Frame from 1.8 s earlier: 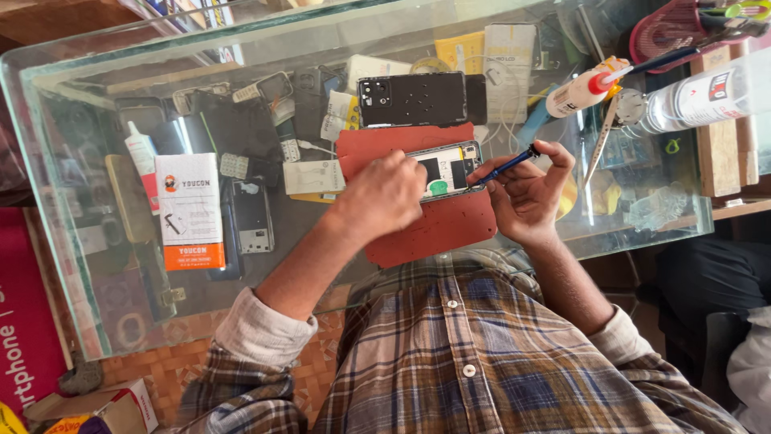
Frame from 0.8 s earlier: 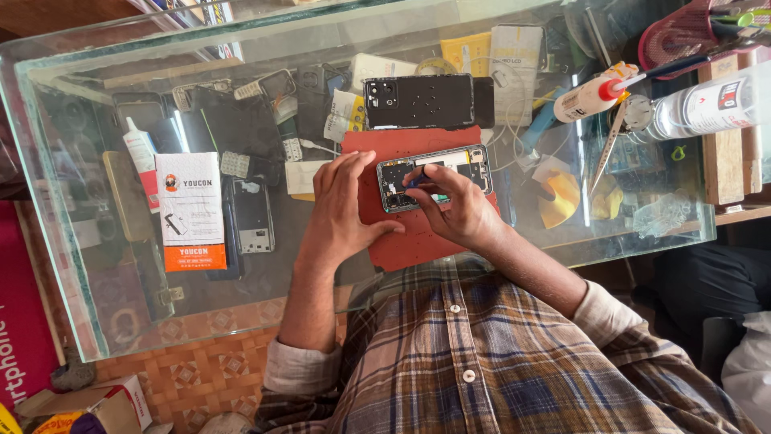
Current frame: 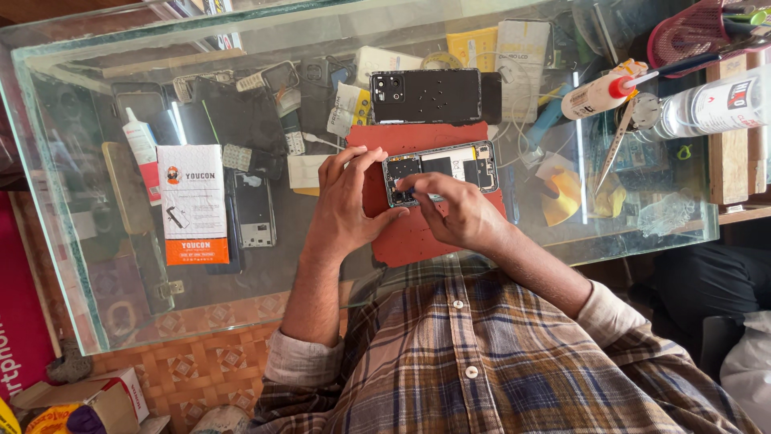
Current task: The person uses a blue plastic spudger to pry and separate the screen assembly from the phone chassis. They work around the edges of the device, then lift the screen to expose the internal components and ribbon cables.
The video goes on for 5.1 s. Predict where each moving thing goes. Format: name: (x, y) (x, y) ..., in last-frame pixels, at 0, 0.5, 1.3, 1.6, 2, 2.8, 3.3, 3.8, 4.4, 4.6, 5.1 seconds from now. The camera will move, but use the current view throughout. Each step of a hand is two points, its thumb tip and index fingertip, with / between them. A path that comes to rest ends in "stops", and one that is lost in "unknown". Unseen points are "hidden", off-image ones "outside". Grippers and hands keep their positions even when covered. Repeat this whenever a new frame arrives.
blue precision screwdriver: (413, 189) (400, 195) (416, 183) (422, 189) (426, 195) (527, 216) (527, 220) (502, 213) (437, 180) (424, 185) (407, 205)
left hand: (409, 216)/(379, 151) (401, 212)/(380, 152) (408, 213)/(381, 153) (408, 214)/(380, 153) (407, 213)/(381, 153) (406, 181)/(408, 180) (403, 180)/(401, 168) (410, 106)/(416, 91) (411, 223)/(380, 152) (407, 214)/(380, 152) (407, 210)/(379, 152)
right hand: (416, 196)/(421, 177) (414, 205)/(409, 199) (406, 189)/(412, 165) (414, 193)/(415, 171) (433, 200)/(411, 180) (486, 181)/(474, 158) (487, 184)/(475, 166) (465, 187)/(473, 175) (428, 200)/(455, 159) (420, 197)/(438, 173) (413, 220)/(419, 211)

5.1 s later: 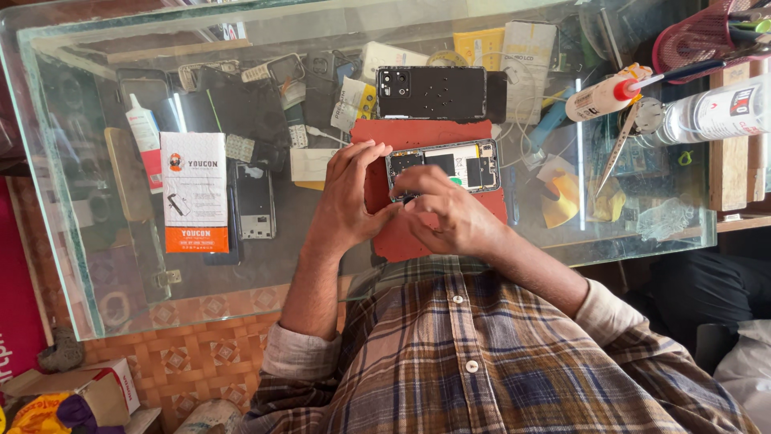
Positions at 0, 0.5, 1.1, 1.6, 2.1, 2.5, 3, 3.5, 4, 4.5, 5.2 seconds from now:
blue precision screwdriver: (408, 200) (412, 192) (414, 189) (416, 188) (471, 164) (512, 161) (511, 162) (477, 160) (407, 187) (396, 201) (394, 201)
left hand: (408, 207)/(382, 147) (403, 205)/(381, 147) (400, 207)/(385, 148) (402, 206)/(385, 147) (399, 198)/(396, 197) (398, 191)/(394, 191) (410, 130)/(407, 129) (401, 120)/(405, 106) (401, 210)/(373, 147) (390, 204)/(372, 151) (389, 203)/(369, 147)
right hand: (413, 216)/(421, 206) (400, 200)/(407, 178) (402, 198)/(409, 169) (409, 210)/(416, 183) (462, 180)/(495, 143) (493, 179)/(542, 136) (494, 181)/(541, 139) (467, 178)/(504, 138) (408, 201)/(422, 174) (403, 219)/(409, 213) (409, 216)/(404, 215)

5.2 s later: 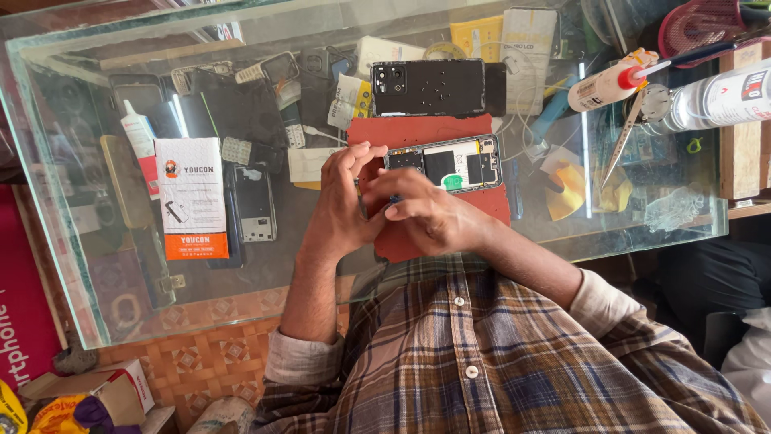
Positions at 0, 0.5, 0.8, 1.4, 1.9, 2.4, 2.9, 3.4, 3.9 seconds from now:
blue precision screwdriver: (394, 200) (398, 198) (401, 197) (406, 194) (514, 154) (560, 157) (550, 156) (544, 159) (516, 171)
opened phone chassis: (443, 166) (443, 165) (443, 166) (444, 166) (440, 167) (440, 167) (440, 167) (441, 168) (424, 169)
left hand: (389, 201)/(367, 146) (394, 204)/(370, 147) (395, 204)/(371, 148) (395, 204)/(375, 147) (392, 203)/(385, 194) (393, 209)/(377, 190) (395, 118)/(393, 111) (446, 175)/(431, 132) (434, 204)/(433, 161)
right hand: (410, 215)/(404, 215) (392, 206)/(390, 191) (393, 203)/(384, 182) (396, 204)/(394, 178) (495, 171)/(543, 123) (533, 172)/(596, 132) (526, 173)/(582, 130) (521, 172)/(582, 142) (500, 184)/(547, 160)

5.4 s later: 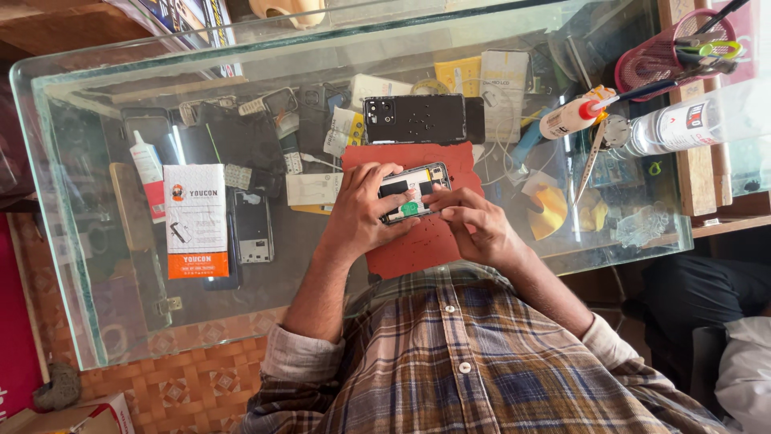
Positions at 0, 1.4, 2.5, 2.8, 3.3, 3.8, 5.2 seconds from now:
blue precision screwdriver: (441, 210) (445, 209) (450, 208) (453, 203) (472, 197) (498, 185) (464, 205)
left hand: (416, 221)/(411, 197) (414, 222)/(413, 194) (417, 221)/(413, 196) (422, 226)/(413, 200) (441, 212)/(435, 208) (446, 207)/(438, 206) (440, 229)/(431, 188)
right hand: (444, 215)/(446, 208) (446, 223)/(453, 213) (454, 216)/(455, 204) (444, 211)/(460, 185) (471, 205)/(492, 182) (483, 200)/(529, 166) (462, 213)/(476, 201)

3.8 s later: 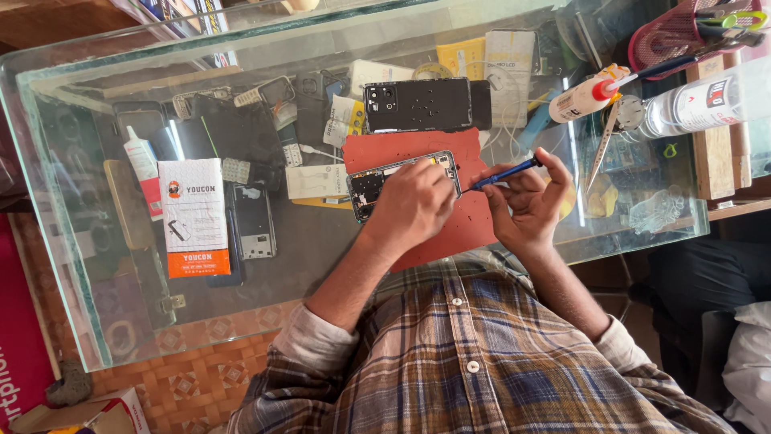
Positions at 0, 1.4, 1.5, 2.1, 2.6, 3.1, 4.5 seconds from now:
blue precision screwdriver: (506, 172) (471, 194) (470, 194) (467, 197) (467, 194) (469, 194) (514, 172)
left hand: (451, 196)/(444, 196) (446, 219)/(436, 178) (441, 211)/(441, 180) (442, 211)/(441, 186) (442, 212)/(440, 187) (443, 211)/(442, 186) (452, 201)/(446, 184)
right hand: (490, 188)/(539, 152) (468, 203)/(484, 190) (458, 208)/(487, 186) (466, 203)/(477, 191) (461, 201)/(483, 184) (464, 202)/(484, 182) (498, 187)/(543, 151)

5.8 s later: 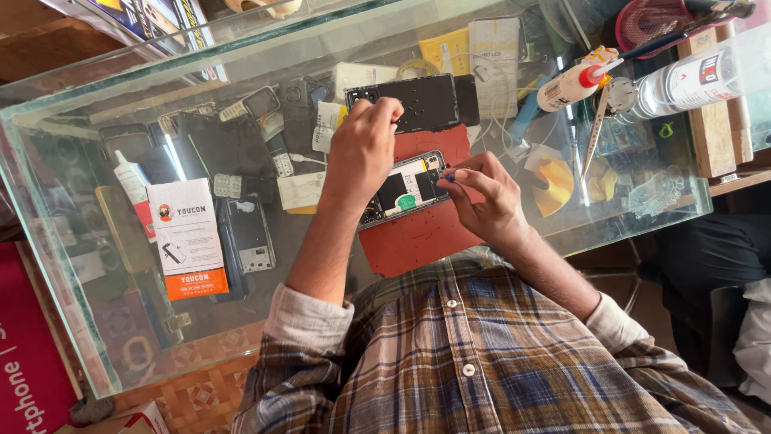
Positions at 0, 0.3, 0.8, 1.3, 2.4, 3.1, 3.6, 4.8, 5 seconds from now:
blue precision screwdriver: (451, 176) (453, 177) (460, 171) (453, 182) (464, 165) (505, 148) (473, 154) (446, 164) (443, 171)
left hand: (394, 120)/(395, 115) (397, 153)/(387, 142) (436, 211)/(430, 181) (436, 208)/(429, 180) (438, 208)/(430, 181) (442, 187)/(432, 171) (406, 118)/(405, 114) (421, 190)/(403, 168) (441, 212)/(421, 170)
right hand: (440, 181)/(458, 164) (449, 192)/(466, 173) (447, 176)/(476, 150) (461, 182)/(459, 181) (447, 181)/(482, 145) (491, 165)/(532, 126) (459, 172)/(497, 137) (429, 168)/(459, 147) (447, 178)/(458, 159)

